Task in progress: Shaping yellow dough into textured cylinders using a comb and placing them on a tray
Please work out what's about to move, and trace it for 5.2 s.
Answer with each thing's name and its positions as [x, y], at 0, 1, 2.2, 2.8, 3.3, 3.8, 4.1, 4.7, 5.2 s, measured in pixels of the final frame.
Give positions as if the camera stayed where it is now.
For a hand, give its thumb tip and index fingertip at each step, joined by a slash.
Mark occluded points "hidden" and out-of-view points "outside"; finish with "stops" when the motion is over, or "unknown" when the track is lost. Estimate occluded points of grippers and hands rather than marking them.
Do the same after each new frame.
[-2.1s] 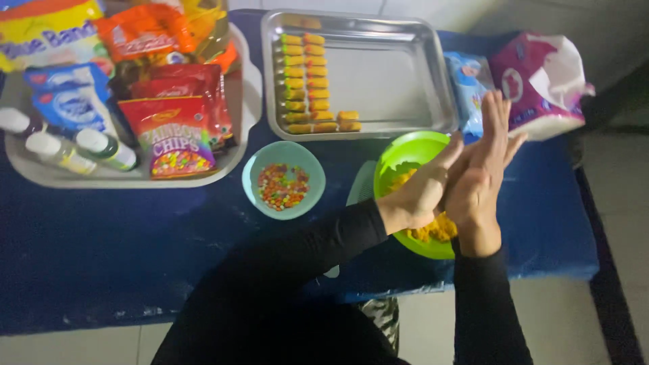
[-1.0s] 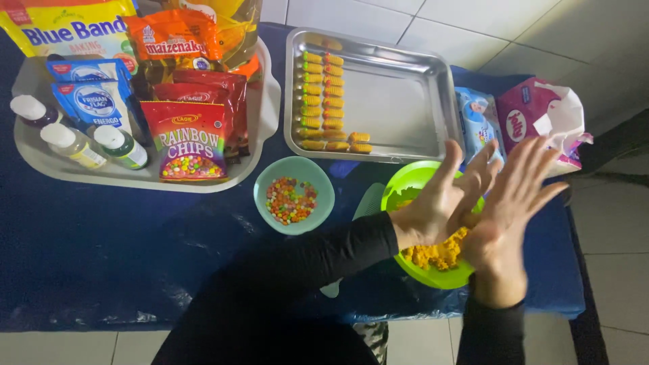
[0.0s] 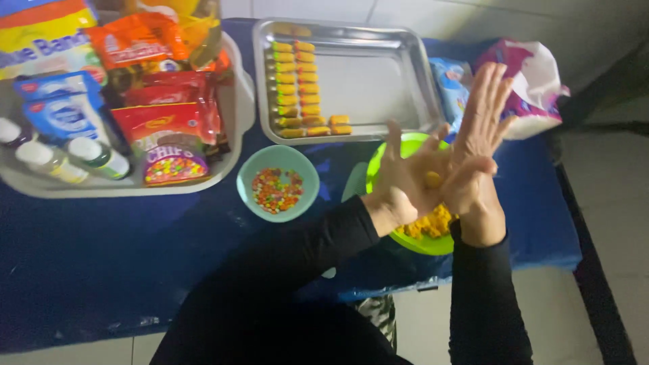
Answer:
small yellow dough piece: [433, 179] hidden [403, 188] [399, 187] [396, 186] [397, 177] hidden hidden hidden
left hand: [390, 121]/[449, 131] [356, 166]/[396, 120] [363, 120]/[435, 121] [363, 116]/[432, 114] [361, 117]/[423, 117] [364, 114]/[432, 115] [361, 116]/[426, 113] [364, 117]/[428, 120] [370, 158]/[386, 99]
right hand: [481, 177]/[487, 75] [398, 212]/[406, 109] [413, 146]/[419, 64] [378, 181]/[399, 87] [393, 154]/[401, 82] [386, 153]/[405, 69] [384, 155]/[392, 80] [373, 162]/[393, 77] [372, 156]/[387, 79]

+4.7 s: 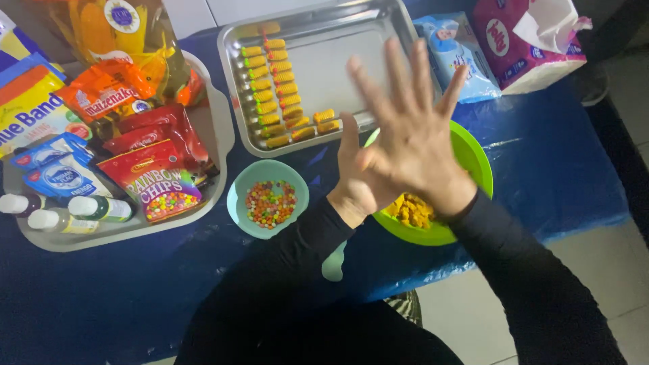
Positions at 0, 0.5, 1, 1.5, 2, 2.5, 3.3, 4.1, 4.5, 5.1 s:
small yellow dough piece: hidden hidden [392, 170] [387, 170] [383, 170] [378, 169] [379, 171] [395, 180] [403, 184] hidden
left hand: [341, 114]/[413, 101] [343, 167]/[357, 94] [344, 113]/[423, 106] [347, 113]/[421, 107] [350, 114]/[421, 92] [329, 102]/[410, 85] [343, 102]/[413, 87] [390, 126]/[438, 115] [370, 112]/[454, 120] [355, 110]/[432, 101]
right hand: [353, 166]/[360, 67] [350, 160]/[354, 71] [381, 131]/[401, 27] [368, 146]/[376, 51] [347, 180]/[360, 62] [453, 144]/[438, 138] [429, 194]/[410, 156] [374, 209]/[362, 103] [382, 165]/[395, 49] [345, 190]/[360, 72]

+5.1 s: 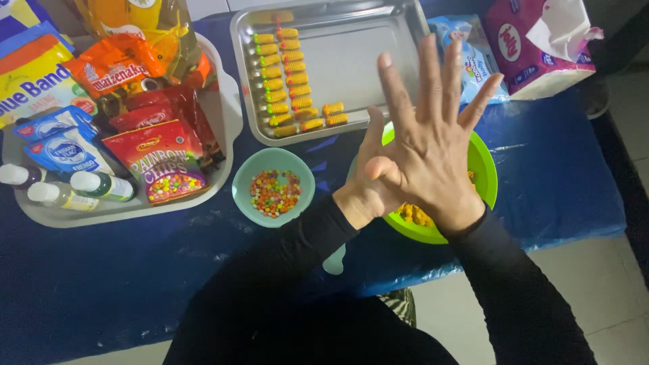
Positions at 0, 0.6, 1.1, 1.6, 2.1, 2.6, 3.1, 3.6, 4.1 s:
small yellow dough piece: hidden hidden [384, 167] hidden hidden hidden [400, 166] [391, 154] hidden
left hand: [368, 107]/[444, 104] [358, 103]/[432, 97] [351, 94]/[416, 91] [375, 99]/[438, 115] [377, 101]/[437, 112] [390, 115]/[444, 104] [361, 104]/[428, 95] [356, 100]/[411, 75] [465, 204]/[461, 125]
right hand: [355, 186]/[376, 69] [374, 170]/[376, 73] [398, 154]/[388, 151] [392, 173]/[388, 168] [388, 175]/[390, 175] [413, 166]/[403, 61] [429, 127]/[431, 35] [475, 119]/[469, 133] [441, 186]/[429, 156]

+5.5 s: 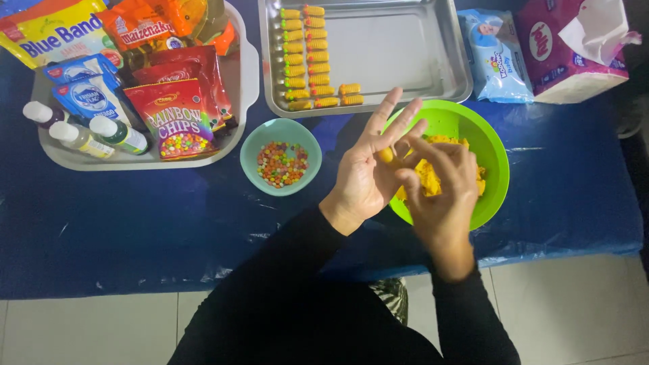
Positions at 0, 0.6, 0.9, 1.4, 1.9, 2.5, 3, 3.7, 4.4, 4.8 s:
small yellow dough piece: [386, 154] [467, 166] [462, 170] [475, 165] hidden hidden hidden [409, 151] [398, 148] [428, 154]
pale teal plastic comb: [339, 223] [339, 223] [331, 249] [350, 225] [397, 154] [380, 142] [390, 158] [409, 174] [371, 184] [351, 203]
left hand: [394, 133]/[398, 92] [358, 175]/[356, 127] [365, 191]/[355, 134] [340, 203]/[353, 180] [398, 142]/[406, 128] [385, 145]/[393, 126] [383, 152]/[401, 135] [374, 142]/[386, 127] [348, 140]/[346, 119] [360, 143]/[368, 105]
right hand: [401, 168]/[411, 140] [459, 168]/[473, 163] [455, 171]/[465, 169] [465, 171]/[470, 162] [414, 163]/[417, 147] [385, 142]/[381, 89] [399, 113]/[402, 66] [444, 144]/[444, 120] [402, 155]/[400, 144] [431, 168]/[435, 155]

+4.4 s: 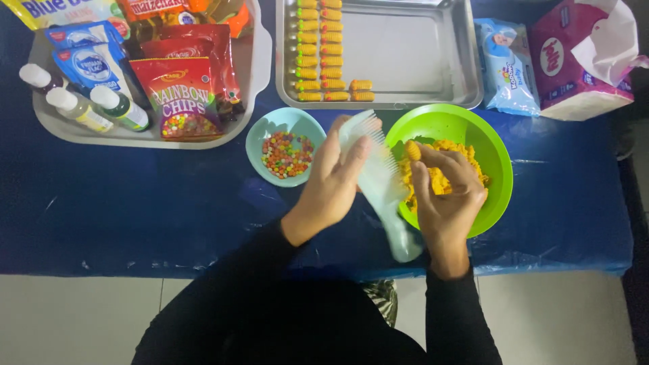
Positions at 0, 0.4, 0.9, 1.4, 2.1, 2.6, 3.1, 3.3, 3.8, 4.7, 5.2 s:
small yellow dough piece: [413, 151] [440, 159] [398, 165] [277, 139] [213, 128] [209, 124] [210, 123] [209, 124] [214, 126] [213, 130] [219, 132]
pale teal plastic comb: [380, 185] [356, 203] stops
left hand: [365, 138]/[363, 117] [372, 143]/[386, 105] [361, 124]/[391, 97] [260, 94]/[314, 83] [188, 85]/[247, 72] [187, 83]/[243, 70] [186, 83]/[241, 69] [186, 85]/[240, 70] [189, 83]/[247, 71] [186, 87]/[247, 72] [198, 91]/[252, 74]
right hand: [417, 159]/[416, 147] [442, 174]/[447, 161] [401, 176]/[405, 161] [358, 145]/[361, 133] [291, 144]/[294, 144] [285, 131]/[279, 127] [280, 132]/[282, 129] [297, 132]/[298, 133] [301, 126]/[296, 124] [283, 137]/[282, 131] [281, 143]/[296, 137]

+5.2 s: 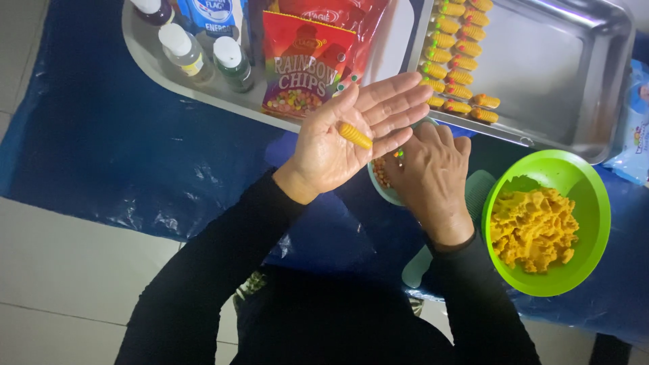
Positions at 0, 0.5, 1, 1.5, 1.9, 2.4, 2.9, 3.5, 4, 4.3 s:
small yellow dough piece: [355, 136] [354, 131] [442, 129] [420, 140] [424, 134] [377, 102] [386, 118] [387, 118] [483, 129] [482, 126]
left hand: [355, 87]/[413, 79] [352, 87]/[405, 74] [458, 76]/[512, 82] [432, 90]/[481, 101] [433, 82]/[490, 93] [355, 34]/[427, 42] [368, 52]/[437, 61] [375, 53]/[440, 54] [509, 72]/[550, 79] [504, 62]/[550, 78]
right hand: [388, 148]/[406, 146] [412, 143]/[413, 143] [469, 124]/[468, 125] [445, 135]/[448, 126] [441, 137]/[444, 126] [436, 133]/[437, 126] [399, 140]/[403, 129] [394, 139]/[406, 138] [520, 125]/[529, 138] [530, 121]/[538, 135]

